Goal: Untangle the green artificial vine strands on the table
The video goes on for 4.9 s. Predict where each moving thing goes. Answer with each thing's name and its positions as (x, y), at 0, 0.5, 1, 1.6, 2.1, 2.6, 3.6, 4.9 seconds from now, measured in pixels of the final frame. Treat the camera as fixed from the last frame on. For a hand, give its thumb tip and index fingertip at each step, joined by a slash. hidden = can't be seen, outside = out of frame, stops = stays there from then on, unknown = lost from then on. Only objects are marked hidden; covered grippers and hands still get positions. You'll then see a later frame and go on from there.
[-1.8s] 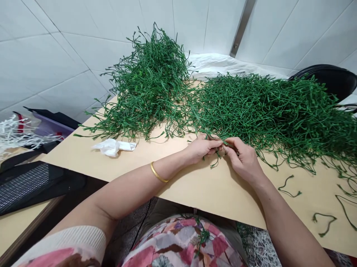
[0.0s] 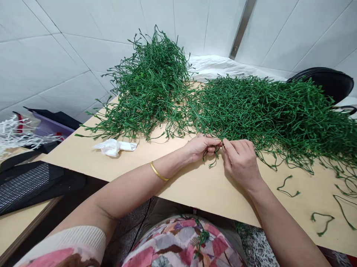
tangled green vine strand: (215, 154) (217, 153) (218, 152) (226, 149) (225, 150) (218, 146) (218, 153) (218, 146)
left hand: (223, 142)/(221, 144) (223, 143)/(223, 144) (226, 146)/(222, 148) (236, 150)/(229, 155) (233, 153)/(229, 157) (224, 140)/(222, 141) (226, 142)/(226, 142) (224, 131)/(217, 134)
right hand: (226, 151)/(221, 140) (229, 147)/(224, 145) (227, 146)/(224, 151) (237, 142)/(235, 155) (259, 144)/(258, 162) (249, 136)/(244, 135) (259, 183)/(276, 171) (219, 144)/(218, 139)

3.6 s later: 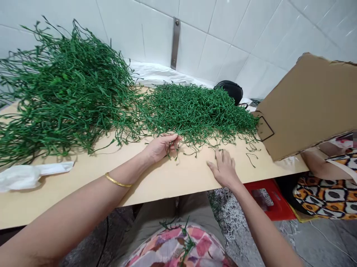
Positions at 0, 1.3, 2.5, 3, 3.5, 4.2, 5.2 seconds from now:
tangled green vine strand: (173, 147) (172, 141) (175, 141) (175, 141) (172, 142) (169, 142) (173, 131)
left hand: (178, 136)/(178, 136) (174, 128)/(170, 132) (177, 138)/(174, 138) (176, 129)/(180, 135) (177, 134)/(177, 132) (175, 129)/(179, 132) (171, 129)/(179, 124)
right hand: (209, 162)/(218, 150) (173, 139)/(172, 136) (176, 137)/(174, 138) (176, 137)/(176, 137) (173, 140)/(174, 145) (170, 141)/(167, 145) (169, 138)/(171, 142)

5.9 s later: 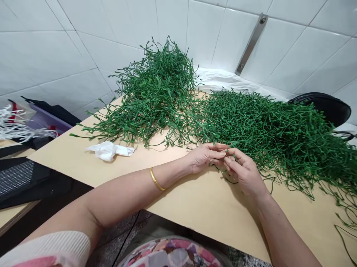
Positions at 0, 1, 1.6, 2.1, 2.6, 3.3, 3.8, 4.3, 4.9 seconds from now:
tangled green vine strand: (226, 156) (222, 157) (223, 156) (223, 158) (222, 159) (217, 152) (214, 151) (214, 186) (202, 178)
left hand: (229, 155)/(229, 149) (220, 145)/(224, 144) (223, 148)/(226, 150) (229, 153)/(228, 156) (232, 157)/(230, 160) (222, 147)/(216, 147) (217, 138)/(216, 140) (235, 167)/(231, 170) (229, 160)/(224, 159)
right hand: (225, 157)/(223, 156) (216, 165)/(220, 162) (215, 165)/(216, 174) (249, 165)/(251, 172) (251, 146)/(252, 141) (245, 156)/(244, 157) (231, 167)/(230, 168) (232, 160)/(231, 149) (236, 156)/(233, 152)

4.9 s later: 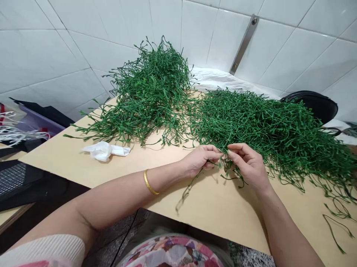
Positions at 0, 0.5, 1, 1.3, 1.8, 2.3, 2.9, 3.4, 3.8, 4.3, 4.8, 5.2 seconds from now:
tangled green vine strand: (198, 175) (199, 169) (202, 170) (206, 170) (200, 169) (197, 170) (198, 167) (199, 169) (197, 169) (198, 169) stops
left hand: (224, 157)/(218, 156) (222, 151)/(220, 152) (221, 150)/(219, 155) (221, 152)/(217, 152) (220, 148)/(215, 149) (221, 150)/(216, 152) (213, 144)/(207, 141) (216, 149)/(209, 144) (213, 152)/(211, 144) (216, 152)/(214, 144) (218, 154)/(210, 147) (219, 152)/(214, 150)
right hand: (230, 153)/(227, 149) (234, 152)/(228, 147) (228, 159)/(219, 155) (225, 160)/(215, 157) (233, 154)/(227, 154) (234, 150)/(232, 154) (233, 158)/(232, 156) (223, 156)/(224, 158) (222, 157)/(220, 155) (221, 158)/(216, 153) (224, 156)/(223, 158) (220, 156)/(219, 158)

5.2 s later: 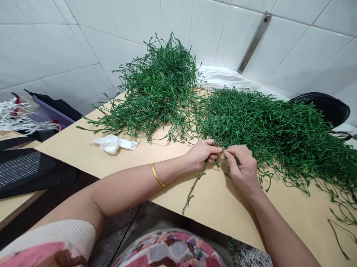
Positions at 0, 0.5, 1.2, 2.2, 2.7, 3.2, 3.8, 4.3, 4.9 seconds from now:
tangled green vine strand: (203, 169) (204, 172) (211, 173) (207, 175) (208, 174) (212, 174) (224, 169) (219, 163) (221, 173)
left hand: (224, 151)/(219, 149) (223, 144)/(222, 150) (221, 144)/(225, 146) (223, 147)/(222, 148) (222, 147)/(225, 149) (229, 149)/(233, 150) (241, 147)/(241, 146) (233, 144)/(229, 139) (241, 154)/(234, 150)
right hand: (226, 154)/(224, 156) (223, 155)/(224, 162) (250, 150)/(249, 140) (259, 157)/(255, 153) unknown

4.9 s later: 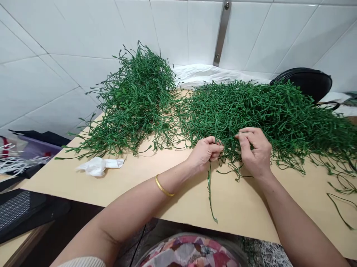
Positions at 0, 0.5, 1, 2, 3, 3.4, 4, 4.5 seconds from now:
left hand: (226, 149)/(218, 146) (223, 149)/(216, 145) (223, 147)/(217, 143) (228, 154)/(220, 152) (228, 154)/(221, 156) (229, 145)/(219, 148) (223, 146)/(215, 146) (224, 143)/(218, 146)
right hand: (242, 137)/(237, 139) (230, 144)/(225, 140) (226, 147)/(226, 152) (227, 149)/(226, 149) (228, 149)/(225, 154) (230, 144)/(228, 147) (226, 150)/(220, 142) (230, 146)/(223, 143)

